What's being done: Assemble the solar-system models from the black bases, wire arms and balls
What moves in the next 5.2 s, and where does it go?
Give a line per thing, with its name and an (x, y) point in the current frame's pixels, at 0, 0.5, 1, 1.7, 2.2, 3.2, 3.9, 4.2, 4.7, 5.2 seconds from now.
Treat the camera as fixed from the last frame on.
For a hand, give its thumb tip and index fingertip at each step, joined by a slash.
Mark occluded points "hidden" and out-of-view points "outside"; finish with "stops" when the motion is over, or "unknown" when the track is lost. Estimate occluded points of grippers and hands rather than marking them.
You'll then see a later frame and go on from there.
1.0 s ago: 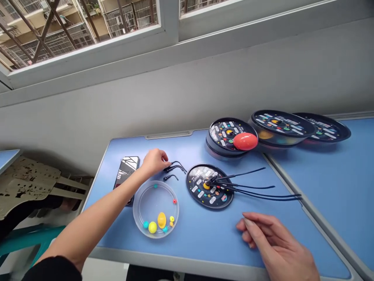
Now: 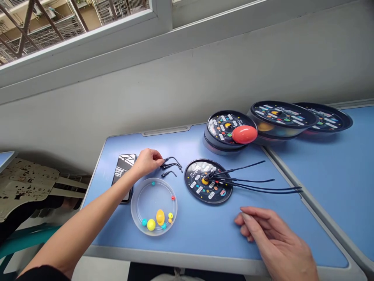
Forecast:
black wire arm: (171, 158) (171, 158) (171, 158) (243, 211) (228, 164) (232, 168) (231, 170) (223, 169) (227, 174) (230, 178)
left hand: (163, 161)/(163, 164) (162, 163)/(163, 165) (163, 163)/(164, 167) (227, 213)/(224, 215) (215, 171)/(216, 173) (215, 172)/(217, 174) (221, 176)/(220, 180) (211, 178)/(212, 182) (210, 177)/(212, 182) (212, 179)/(216, 179)
right hand: (242, 213)/(240, 213) (244, 213)/(240, 213) (244, 213)/(240, 212) (242, 207)/(233, 209) (246, 195)/(235, 189) (240, 201)/(230, 199) (212, 179)/(209, 177) (218, 183)/(211, 171) (241, 208)/(229, 202) (247, 190)/(234, 179)

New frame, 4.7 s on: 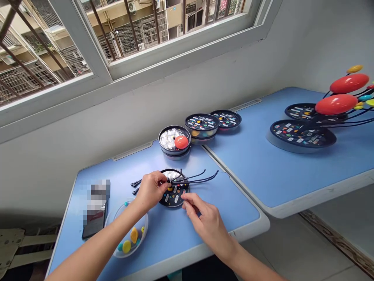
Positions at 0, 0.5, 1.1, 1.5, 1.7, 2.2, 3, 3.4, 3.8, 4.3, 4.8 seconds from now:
black wire arm: (136, 183) (136, 183) (139, 183) (135, 169) (148, 165) (175, 169) (180, 173) (180, 173) (177, 173) (179, 175) (180, 177)
left hand: (167, 184)/(169, 187) (168, 185)/(172, 184) (129, 188)/(135, 186) (132, 179)/(135, 174) (147, 180)/(146, 177) (167, 179)/(170, 177) (169, 180)/(172, 179) (170, 180)/(171, 179) stops
right hand: (187, 202)/(180, 199) (189, 186)/(182, 180) (196, 206)/(191, 204) (196, 205)/(191, 205) (197, 204)/(191, 205) (200, 204)/(193, 204) (196, 201)/(187, 198) (177, 189)/(171, 185) (175, 185)/(169, 181) (180, 188)/(172, 183) (181, 187)/(179, 187)

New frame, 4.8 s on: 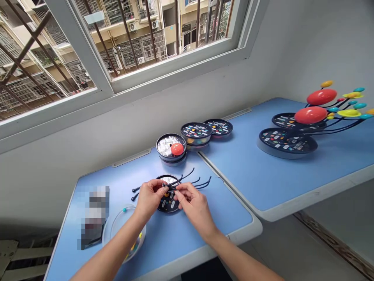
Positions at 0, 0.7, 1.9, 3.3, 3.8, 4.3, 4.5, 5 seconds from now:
black wire arm: hidden hidden (178, 190) (174, 179) (176, 184) (174, 188) (179, 201) (181, 199)
black wire arm: (176, 182) (172, 174) (164, 169) (169, 176) (173, 177) (173, 177) (174, 180) (176, 181)
left hand: (168, 188)/(169, 186) (164, 182)/(166, 180) (161, 179)/(160, 177) (163, 184)/(162, 183) (162, 184)/(163, 181) (162, 184)/(165, 175) (164, 186)/(167, 186) (164, 187)/(169, 177)
right hand: (177, 191)/(175, 191) (172, 193)/(165, 187) (169, 201)/(171, 202) (167, 175)/(171, 179) (174, 185)/(177, 176) (171, 182)/(168, 182) (176, 201)/(172, 204) (177, 201)/(175, 204)

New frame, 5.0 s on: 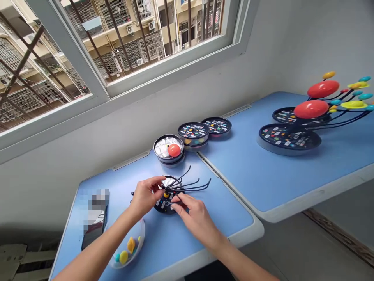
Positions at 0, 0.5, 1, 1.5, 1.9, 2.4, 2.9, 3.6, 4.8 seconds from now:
black wire arm: (178, 201) (174, 200) (169, 181) (170, 182) (171, 185) (171, 184) hidden hidden hidden
short black wire arm: hidden (135, 192) (135, 192) (135, 192) (135, 192) (135, 192) (135, 192) (144, 178) (170, 180)
left hand: (162, 190)/(166, 179) (163, 210)/(167, 206) (161, 186)/(162, 186) (162, 186)/(164, 186) (162, 190)/(165, 190) (163, 191)/(166, 191) (131, 188)/(135, 188) (146, 188)/(147, 186) (163, 186)/(165, 188)
right hand: (175, 203)/(172, 207) (170, 203)/(168, 207) (179, 207)/(175, 208) (181, 207)/(178, 210) (181, 207)/(178, 210) (179, 208)/(176, 210) (179, 210)/(178, 213) (178, 212)/(177, 215) (183, 211)/(178, 213)

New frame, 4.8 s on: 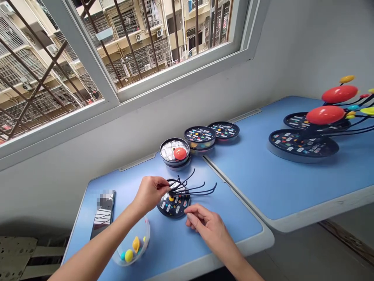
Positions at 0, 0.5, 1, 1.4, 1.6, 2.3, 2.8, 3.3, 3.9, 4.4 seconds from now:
shortest black wire arm: hidden hidden hidden hidden hidden (141, 200) (146, 181) (168, 181) (173, 184) (173, 185)
left hand: (169, 188)/(171, 189) (169, 188)/(172, 189) (169, 190)/(171, 190) (170, 191)/(171, 189) (170, 190)/(171, 190) (140, 197)/(140, 199) (152, 186)/(150, 188) (167, 187)/(167, 187) (169, 188)/(172, 190) (167, 190)/(171, 191)
right hand: (188, 213)/(184, 216) (188, 212)/(184, 215) (188, 212)/(184, 215) (188, 210)/(182, 213) (186, 204)/(176, 199) (188, 214)/(182, 215) (192, 215)/(185, 216) (194, 215)/(187, 216) stops

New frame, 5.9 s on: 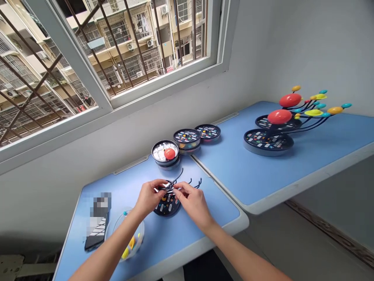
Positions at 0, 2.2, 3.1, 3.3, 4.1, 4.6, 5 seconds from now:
large red sun ball: (169, 154) (169, 154) (168, 155) (170, 155) (182, 203) (177, 217) (168, 183)
right hand: (175, 189)/(172, 189) (176, 205)/(173, 206) (172, 158)/(170, 152) (168, 161)/(164, 153) (175, 196)/(165, 202) (176, 214)/(166, 211) (159, 196)/(158, 180)

